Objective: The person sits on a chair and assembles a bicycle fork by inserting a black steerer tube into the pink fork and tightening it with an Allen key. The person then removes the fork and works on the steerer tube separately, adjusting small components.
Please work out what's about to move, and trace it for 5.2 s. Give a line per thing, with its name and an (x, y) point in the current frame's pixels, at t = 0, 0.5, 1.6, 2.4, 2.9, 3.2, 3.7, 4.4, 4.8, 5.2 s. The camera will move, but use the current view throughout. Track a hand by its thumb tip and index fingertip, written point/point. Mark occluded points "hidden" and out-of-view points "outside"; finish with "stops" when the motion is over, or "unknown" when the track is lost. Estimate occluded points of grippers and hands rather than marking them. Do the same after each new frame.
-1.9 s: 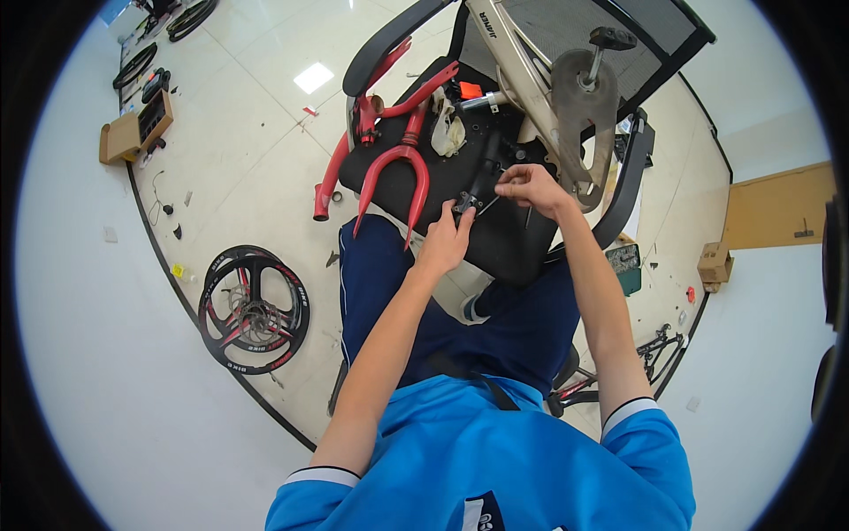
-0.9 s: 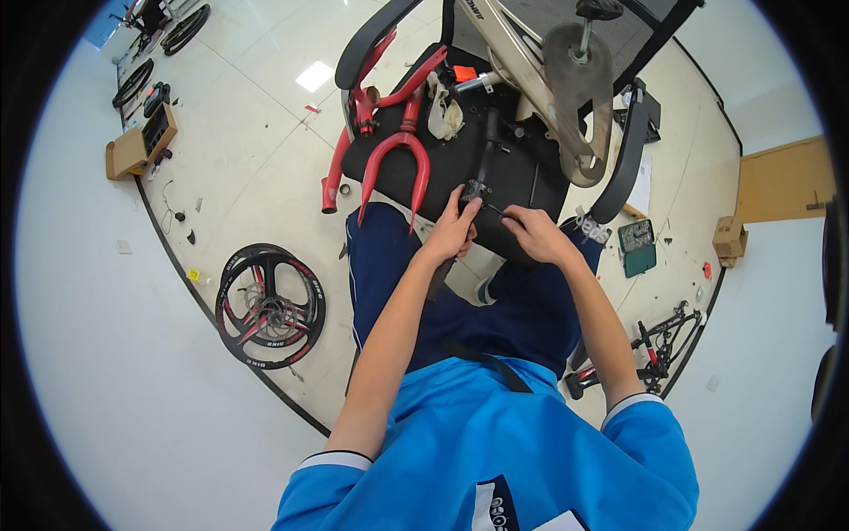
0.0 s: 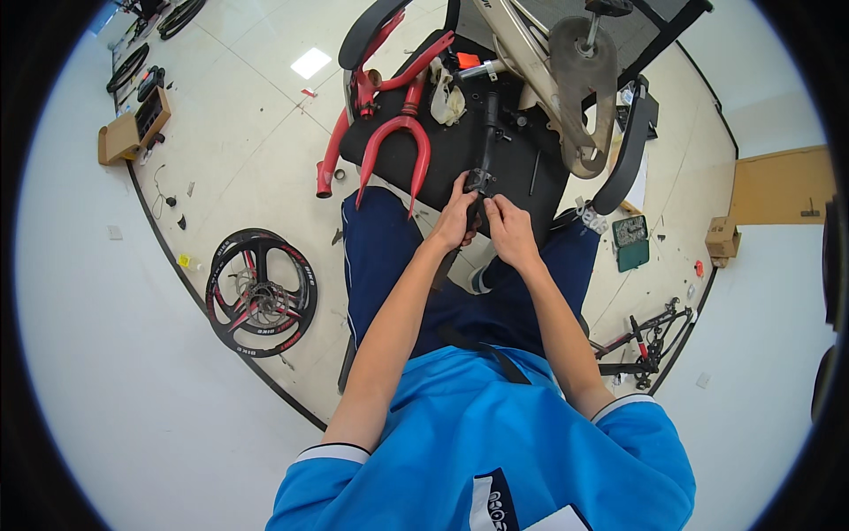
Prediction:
black Allen key: (488, 198) (488, 199) (490, 209) (489, 205) (488, 207) (487, 205) (500, 184) (501, 194) (502, 201) (495, 189)
right hand: (489, 200)/(491, 212) (489, 202)/(492, 212) (494, 208)/(487, 230) (493, 205)/(488, 227) (491, 205)/(485, 229) (488, 206)/(484, 230) (504, 166)/(508, 168) (464, 240)/(468, 230) (505, 219)/(512, 198) (497, 188)/(493, 183)

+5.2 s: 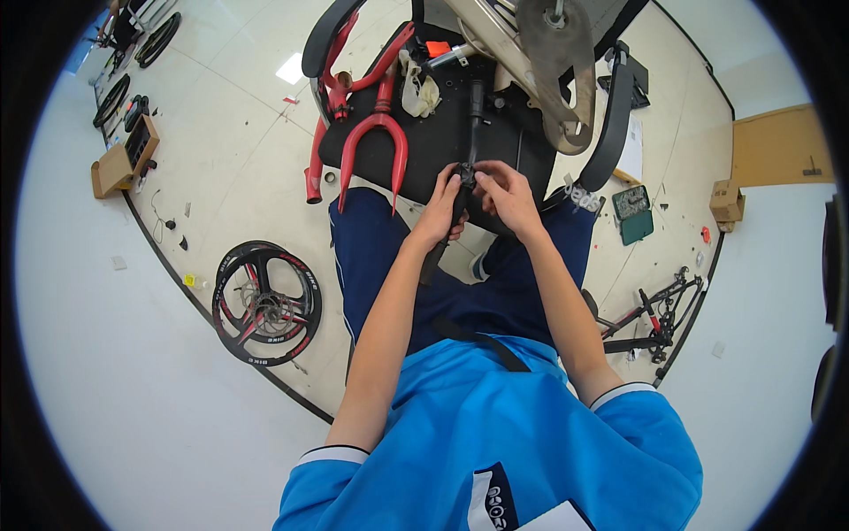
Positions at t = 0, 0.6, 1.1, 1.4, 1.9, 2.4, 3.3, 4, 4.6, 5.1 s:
black handlebar tube with clamp: (467, 177) (465, 175) (467, 175) (469, 177) (468, 177) (468, 177) (438, 175) (442, 175) stops
black Allen key: (478, 177) (464, 197) (470, 183) (485, 183) (469, 192) (473, 176) (483, 179) (478, 185) (472, 169) (470, 162)
left hand: (458, 178)/(462, 170) (452, 174)/(458, 168) (456, 178)/(460, 168) (458, 178)/(462, 170) (457, 177)/(460, 169) (458, 178)/(462, 170) (417, 169)/(442, 208) (422, 171)/(451, 206) (428, 174)/(442, 174) (429, 175)/(449, 174)
right hand: (479, 175)/(475, 170) (469, 201)/(463, 202) (470, 187)/(462, 184) (486, 187)/(484, 181) (473, 195)/(469, 195) (472, 171)/(472, 182) (502, 191)/(508, 193) (487, 191)/(496, 192) (468, 174)/(474, 167) (472, 175)/(470, 164)

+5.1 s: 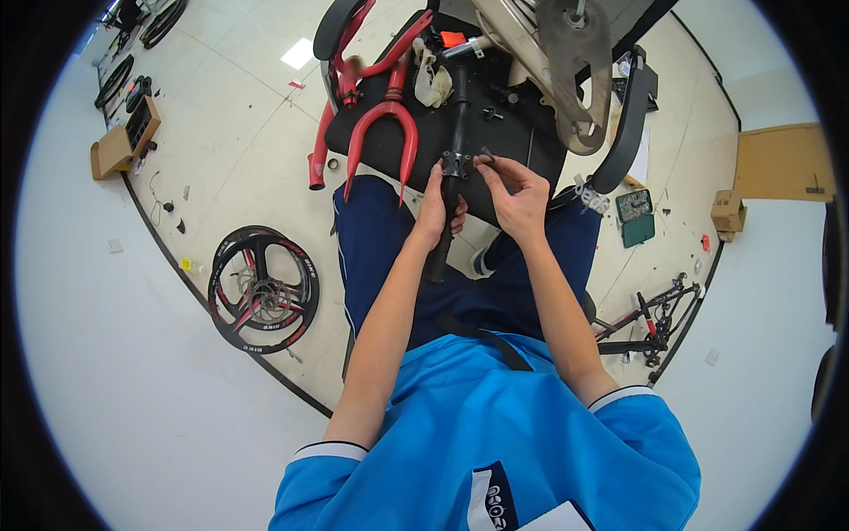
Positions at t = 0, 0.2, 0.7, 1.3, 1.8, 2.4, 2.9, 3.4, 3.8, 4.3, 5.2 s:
black Allen key: (482, 157) (477, 162) (481, 162) (472, 159) (475, 162) (474, 160) (479, 178) (478, 173) (482, 154) (493, 150) (484, 156)
left hand: (437, 167)/(457, 167) (440, 166)/(456, 165) (461, 179)/(464, 166) (464, 177)/(465, 166) (461, 174)/(462, 166) (463, 178)/(457, 175) (458, 183)/(462, 172) (467, 181)/(466, 175) (463, 175)/(461, 168) (471, 175)/(463, 172) (470, 176)/(468, 169)
right hand: (483, 170)/(482, 158) (483, 170)/(476, 159) (476, 168)/(470, 157) (468, 173)/(470, 158) (469, 171)/(473, 164) (466, 174)/(475, 165) (472, 182)/(471, 169) (473, 180)/(476, 172) (471, 173)/(477, 164) (479, 164)/(487, 164) (475, 170)/(481, 160)

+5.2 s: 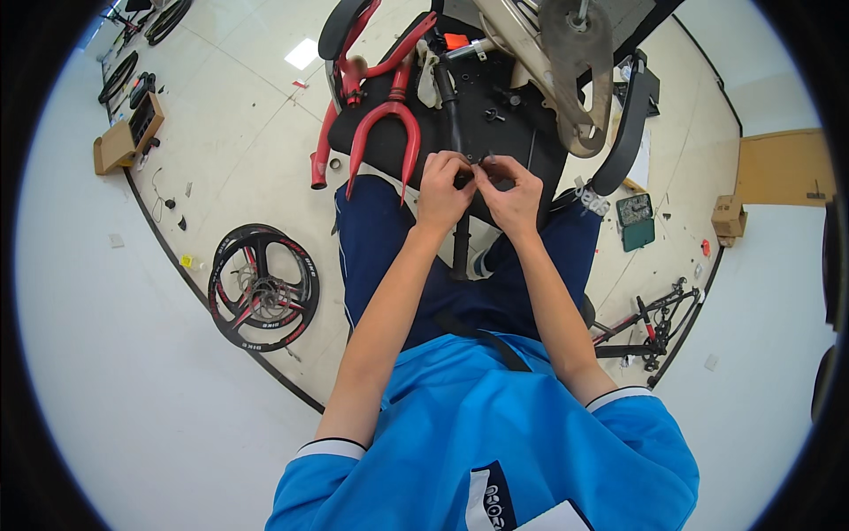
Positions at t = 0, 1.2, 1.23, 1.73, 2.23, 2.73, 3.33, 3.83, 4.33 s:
black Allen key: (486, 157) (503, 146) (503, 146) (490, 148) (486, 139) (485, 155) (500, 150) (496, 143) (489, 144)
left hand: (471, 176)/(469, 169) (479, 177)/(472, 172) (479, 177)/(472, 172) (469, 161)/(466, 146) (475, 155)/(468, 149) (470, 166)/(470, 156) (470, 166)/(473, 157) (469, 157)/(468, 148) (471, 155)/(470, 147)
right hand: (477, 170)/(483, 161) (486, 149)/(489, 145) (485, 149)/(488, 144) (475, 153)/(476, 144) (480, 147)/(484, 141) (478, 163)/(483, 153) (476, 154)/(479, 134) (480, 153)/(481, 149) (481, 146)/(481, 142)

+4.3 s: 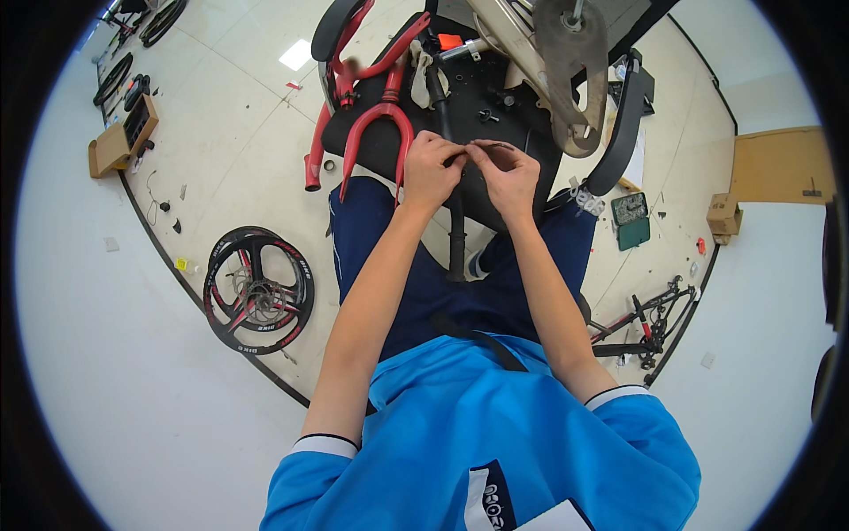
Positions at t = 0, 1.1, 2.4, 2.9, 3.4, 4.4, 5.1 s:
black Allen key: (483, 146) (476, 149) (480, 137) (484, 141) (474, 137) (463, 135) (459, 133)
left hand: (465, 157)/(464, 149) (461, 159)/(463, 150) (463, 153)/(458, 146) (459, 154)/(458, 145) (443, 155)/(441, 141) stops
right hand: (475, 148)/(475, 143) (467, 151)/(462, 142) (469, 142)/(471, 139) (465, 145)/(465, 133) (474, 141)/(473, 139) (462, 139)/(458, 134) (453, 142)/(452, 134)

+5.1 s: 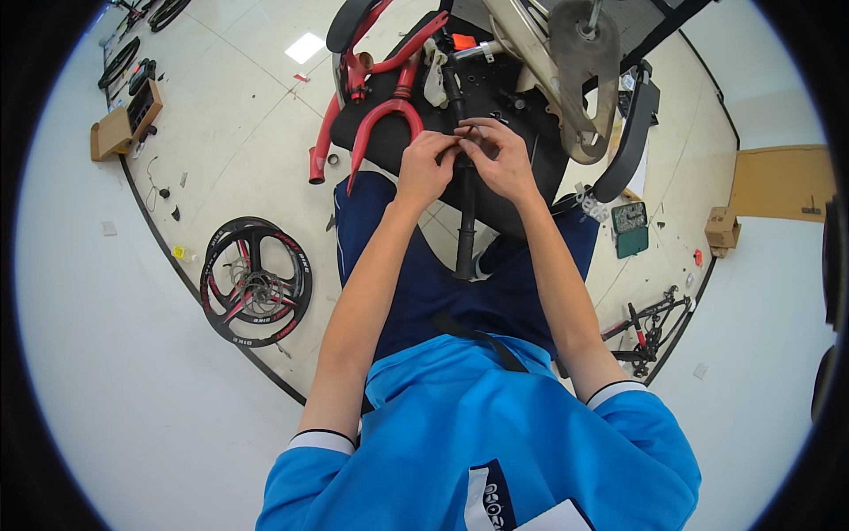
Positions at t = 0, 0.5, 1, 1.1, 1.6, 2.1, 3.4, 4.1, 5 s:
black Allen key: (471, 133) (475, 131) (479, 131) (474, 127) (480, 123) (482, 126) (487, 134) (494, 155) (485, 150)
left hand: (455, 149)/(458, 140) (461, 150)/(464, 136) (460, 145)/(458, 134) (460, 142)/(458, 131) (463, 143)/(458, 132) (457, 147)/(455, 138) (461, 149)/(461, 138) (459, 174)/(460, 160) (463, 166)/(461, 156)
right hand: (465, 141)/(464, 133) (460, 139)/(459, 133) (464, 139)/(467, 128) (463, 138)/(465, 123) (463, 136)/(467, 125) (461, 141)/(466, 131) (471, 138)/(474, 131) (469, 160)/(472, 155) (469, 164)/(474, 152)

